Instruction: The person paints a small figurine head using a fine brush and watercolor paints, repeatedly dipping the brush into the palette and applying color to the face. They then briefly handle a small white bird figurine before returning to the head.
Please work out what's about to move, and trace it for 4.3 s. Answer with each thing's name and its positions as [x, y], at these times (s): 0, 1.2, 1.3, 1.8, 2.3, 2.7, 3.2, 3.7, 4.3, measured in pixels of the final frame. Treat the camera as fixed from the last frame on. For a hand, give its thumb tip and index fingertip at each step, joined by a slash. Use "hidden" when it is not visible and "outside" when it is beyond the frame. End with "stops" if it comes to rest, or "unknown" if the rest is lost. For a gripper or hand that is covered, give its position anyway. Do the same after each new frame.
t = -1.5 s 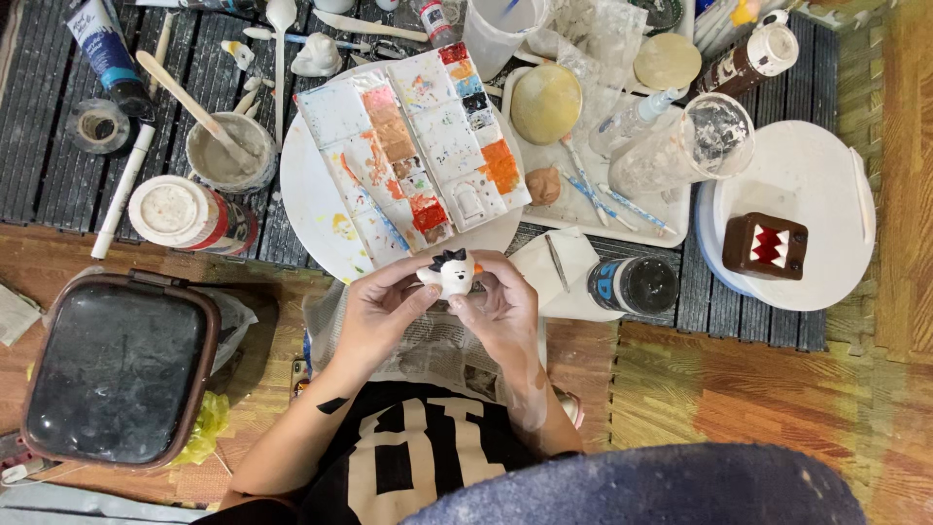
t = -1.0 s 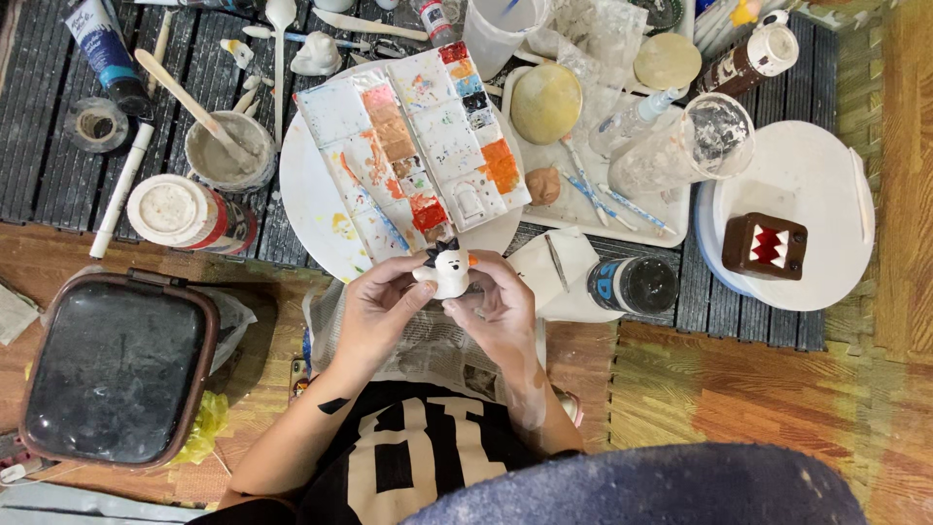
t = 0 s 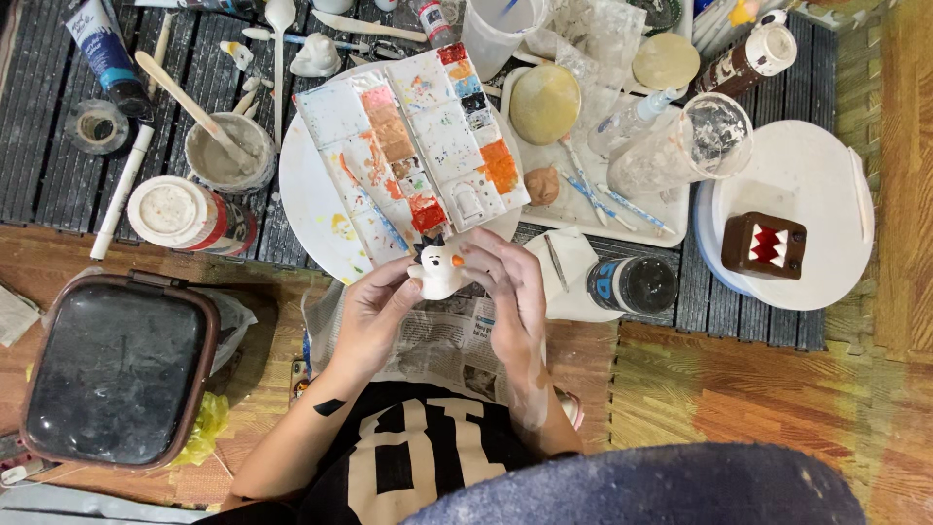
white bird figurine: [439, 270] [444, 280] [444, 280] [449, 290] [448, 282] [444, 281] [442, 274] [452, 272] [453, 273]
left hand: [415, 288]/[422, 262] [436, 302]/[409, 243] [436, 303]/[408, 249] [440, 306]/[408, 260] [418, 295]/[426, 286] [422, 295]/[398, 287] [431, 297]/[391, 250] [429, 293]/[399, 241] [441, 297]/[423, 248]
right hand: [500, 273]/[498, 243] [448, 302]/[488, 258] [450, 303]/[487, 260] [454, 301]/[488, 259] [490, 302]/[522, 279] [492, 293]/[515, 271] [449, 304]/[479, 239] [459, 296]/[487, 241] [456, 302]/[493, 255]

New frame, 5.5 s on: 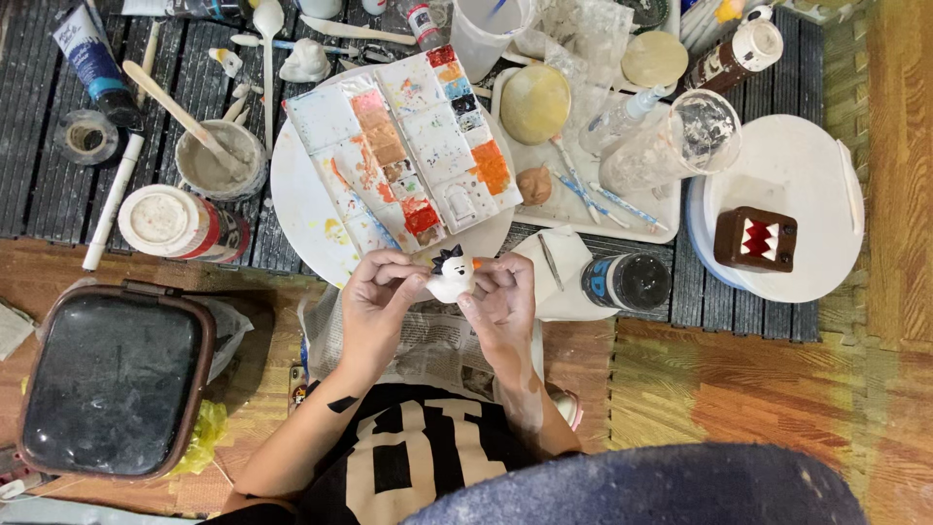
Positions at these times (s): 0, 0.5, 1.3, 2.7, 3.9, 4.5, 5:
white bird figurine: [452, 276] [527, 292] [857, 306] [828, 292] stops
brown toothy monster figurine: [755, 239] [755, 239] [790, 296] [773, 246] stops
left hand: [419, 280]/[409, 259] [488, 272]/[481, 247] [808, 278]/[809, 266] [672, 298]/[721, 309] [504, 218]/[531, 178] [558, 306]/[565, 330] [506, 290]/[516, 278]
right hand: [461, 299]/[493, 263] [522, 318]/[573, 280] [838, 310]/[889, 324] [710, 320]/[735, 310] [531, 310]/[544, 319] [509, 343]/[494, 347] [560, 220]/[620, 191]

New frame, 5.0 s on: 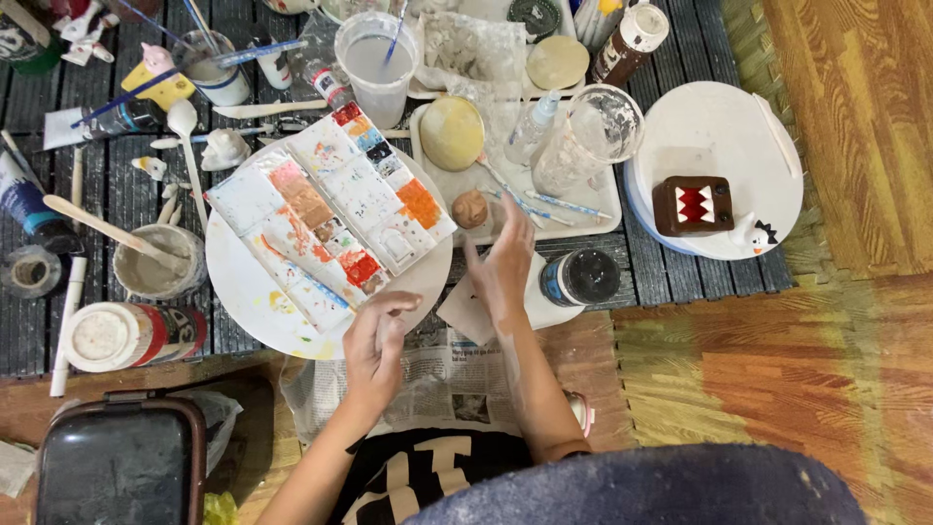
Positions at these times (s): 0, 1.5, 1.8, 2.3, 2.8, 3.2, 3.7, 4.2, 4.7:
peach clay figurine head: [469, 209] [426, 288] [419, 289] [470, 272] [477, 289] [463, 300] [456, 303] [465, 293] [447, 294]
left hand: [399, 317]/[409, 303] [384, 309]/[417, 281] [376, 307]/[412, 282] [429, 323]/[417, 317] [446, 305]/[391, 254] [455, 322]/[394, 261] [414, 284]/[378, 243] [429, 342]/[425, 286] [343, 290]/[396, 243]
right hand: [463, 232]/[507, 191] [412, 318]/[458, 242] [408, 321]/[451, 245] [494, 285]/[460, 242] [504, 299]/[448, 257] [491, 313]/[440, 264] [484, 317]/[430, 268] [476, 315]/[451, 253] [422, 326]/[481, 264]

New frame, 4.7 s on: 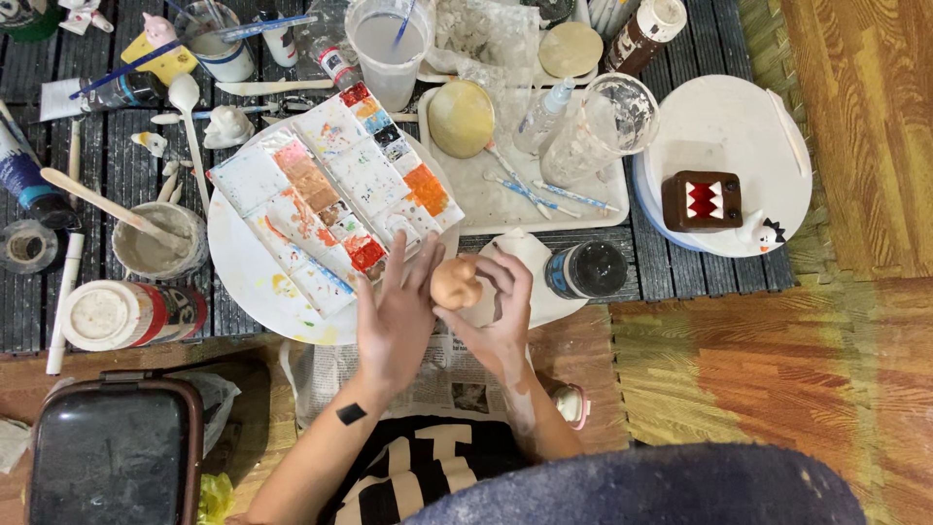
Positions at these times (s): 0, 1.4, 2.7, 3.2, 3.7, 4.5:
peach clay figurine head: [455, 283] [409, 305] [491, 267] [497, 227] [495, 193] hidden
left hand: [357, 273]/[409, 228] [361, 235]/[448, 238] [390, 311]/[430, 305] [370, 314]/[408, 301] [273, 315]/[273, 306] [297, 310]/[291, 303]
right hand: [432, 314]/[495, 254] [406, 335]/[445, 272] [472, 282]/[526, 249] [479, 246]/[539, 212] [480, 209]/[531, 171] [466, 212]/[481, 178]

